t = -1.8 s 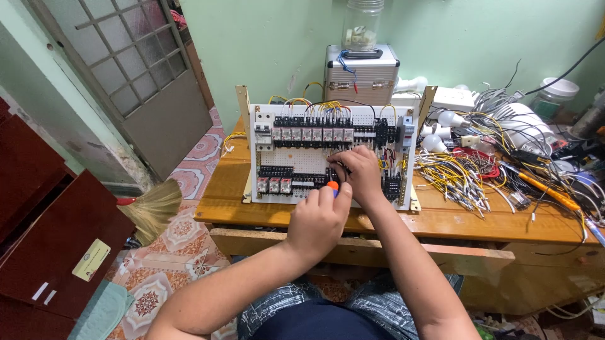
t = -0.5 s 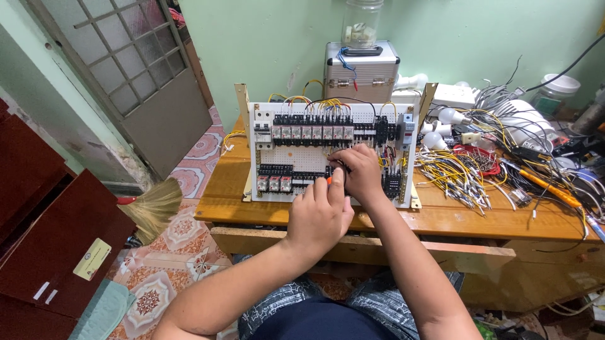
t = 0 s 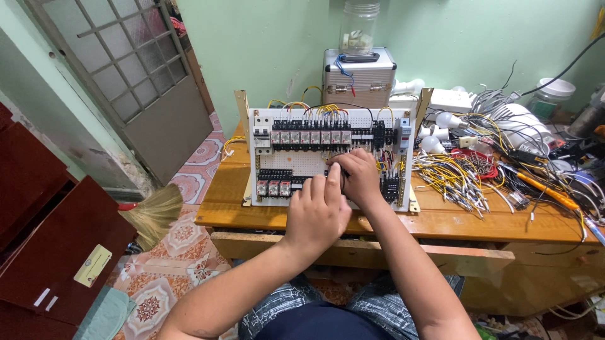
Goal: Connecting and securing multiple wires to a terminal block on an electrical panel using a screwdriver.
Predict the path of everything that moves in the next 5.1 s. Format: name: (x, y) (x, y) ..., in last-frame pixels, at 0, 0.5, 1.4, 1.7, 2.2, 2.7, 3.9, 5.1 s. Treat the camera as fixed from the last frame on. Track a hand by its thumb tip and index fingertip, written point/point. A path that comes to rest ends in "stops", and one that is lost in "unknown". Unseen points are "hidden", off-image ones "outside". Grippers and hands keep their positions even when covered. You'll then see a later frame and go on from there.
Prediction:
orange and blue screwdriver: hidden hidden (270, 220) (292, 235) (286, 252) hidden (272, 245) (275, 238)
short black wire: (342, 171) (341, 171) (354, 199) (339, 209) (329, 237) (328, 247) (322, 253) hidden
left hand: (344, 197)/(336, 168) (341, 191)/(332, 169) (280, 212)/(278, 214) (321, 238)/(314, 204) (305, 241)/(302, 233) (299, 244)/(302, 238) (292, 251)/(291, 256) (281, 246)/(295, 223)
right hand: (331, 164)/(330, 165) (331, 165)/(329, 164) (347, 180)/(346, 171) (344, 218)/(336, 200) (362, 246)/(353, 236) (362, 256)/(350, 251) (359, 251)/(350, 248) (466, 171)/(465, 168)

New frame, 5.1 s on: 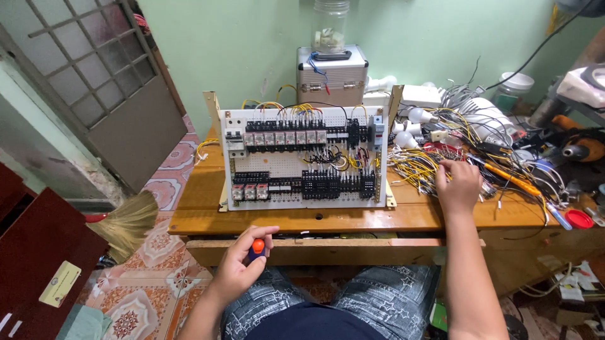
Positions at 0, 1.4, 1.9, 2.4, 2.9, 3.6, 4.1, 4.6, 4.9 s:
orange and blue screwdriver: (257, 248) (291, 187) (289, 166) (299, 160) hidden hidden (299, 156) hidden hidden
left hand: (264, 255)/(277, 231) (299, 196)/(292, 179) (295, 175)/(289, 160) (309, 171)/(316, 152) (315, 168)/(312, 161) (317, 160)/(303, 146) (310, 166)/(308, 141) (312, 167)/(309, 134) (310, 165)/(307, 133)
right hand: (442, 166)/(442, 163) (323, 170)/(320, 167) (304, 163)/(308, 164) (310, 166)/(313, 170) (312, 164)/(313, 167) stops

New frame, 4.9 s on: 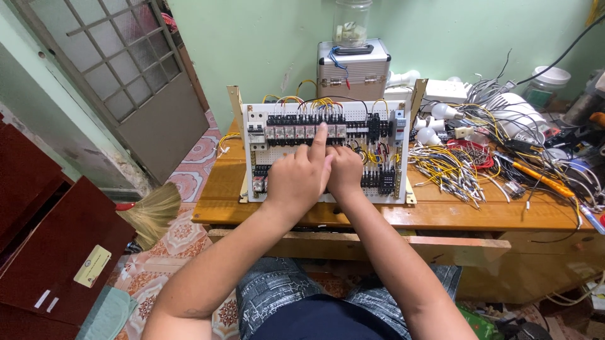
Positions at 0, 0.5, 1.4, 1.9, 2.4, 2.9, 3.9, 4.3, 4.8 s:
orange and blue screwdriver: hidden hidden hidden hidden hidden (315, 149) (320, 147) (313, 156) (302, 167)
left hand: (327, 157)/(324, 125) (322, 159)/(326, 124) (323, 159)/(325, 122) (322, 161)/(326, 122) (315, 159)/(320, 132) (311, 157)/(312, 148) (329, 165)/(328, 146) (327, 162)/(326, 139) (331, 156)/(326, 135)

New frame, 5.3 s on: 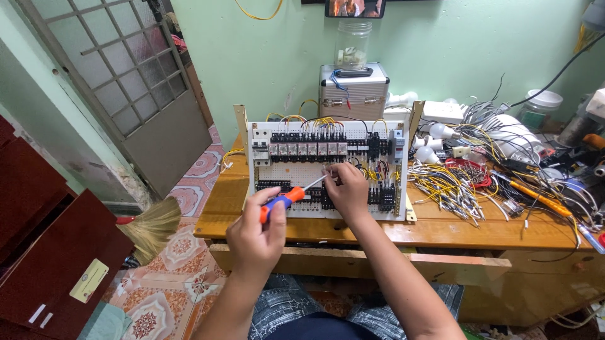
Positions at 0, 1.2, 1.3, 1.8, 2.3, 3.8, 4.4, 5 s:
orange and blue screwdriver: (292, 196) (301, 181) (304, 177) (314, 168) hidden hidden hidden hidden
left hand: (278, 208)/(278, 195) (300, 190)/(292, 180) (305, 185)/(297, 175) (319, 174)/(311, 165) (334, 176)/(342, 157) (340, 169)/(334, 139) (333, 166)/(339, 131) (331, 164)/(336, 133)
right hand: (325, 172)/(328, 173) (320, 200)/(321, 180) (325, 197)/(322, 181) (337, 173)/(341, 170) (338, 168)/(338, 167) (326, 168)/(329, 167) (330, 171)/(334, 168) (331, 179)/(337, 176)

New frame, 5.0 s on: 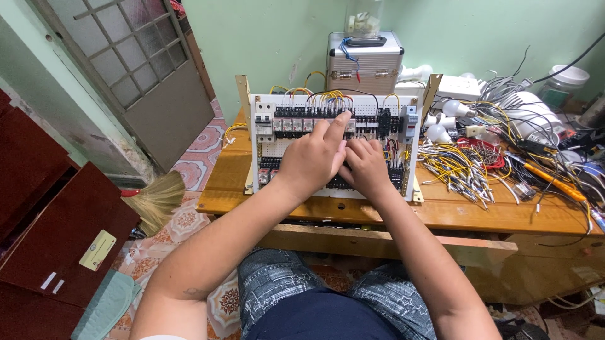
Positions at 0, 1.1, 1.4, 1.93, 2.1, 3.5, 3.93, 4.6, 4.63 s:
left hand: (341, 145)/(348, 112) (337, 149)/(340, 144) (340, 147)/(341, 142) (356, 143)/(357, 132) (355, 137)/(352, 121) (344, 148)/(344, 138) (342, 145)/(344, 137) (360, 142)/(364, 135) (359, 140)/(362, 134)
right hand: (339, 160)/(346, 157) (345, 151)/(349, 144) (343, 150)/(349, 147) (347, 144)/(353, 144) (349, 142)/(357, 138) (362, 148)/(372, 142) (349, 150)/(351, 146) (349, 149)/(357, 149) (349, 148)/(357, 147)

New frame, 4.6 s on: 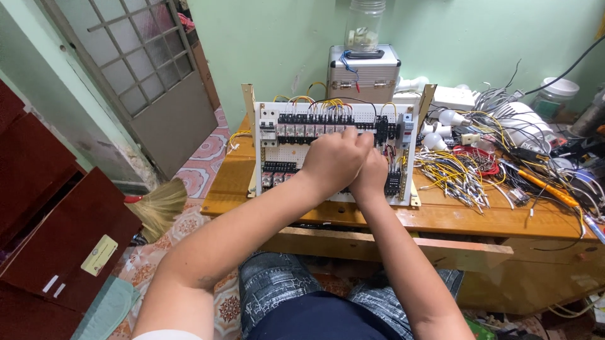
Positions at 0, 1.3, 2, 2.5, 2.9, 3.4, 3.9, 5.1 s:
orange and blue screwdriver: hidden (312, 215) (302, 212) (308, 196) (315, 185) (328, 178) (337, 179) (330, 183)
black wire with white tip: hidden (379, 144) (369, 151) (357, 162) (345, 161) stops
left hand: (358, 146)/(360, 139) (289, 206)/(297, 206) (277, 211)/(286, 209) (298, 204)/(299, 197) (312, 196)/(314, 191) (333, 191)/(339, 179) (340, 193)/(348, 179) (336, 200)/(341, 185)
right hand: (348, 155)/(356, 154) (383, 139)/(386, 138) (379, 144)/(382, 140) (357, 176)/(356, 173) (346, 173)/(343, 169) (338, 166)/(345, 164) stops

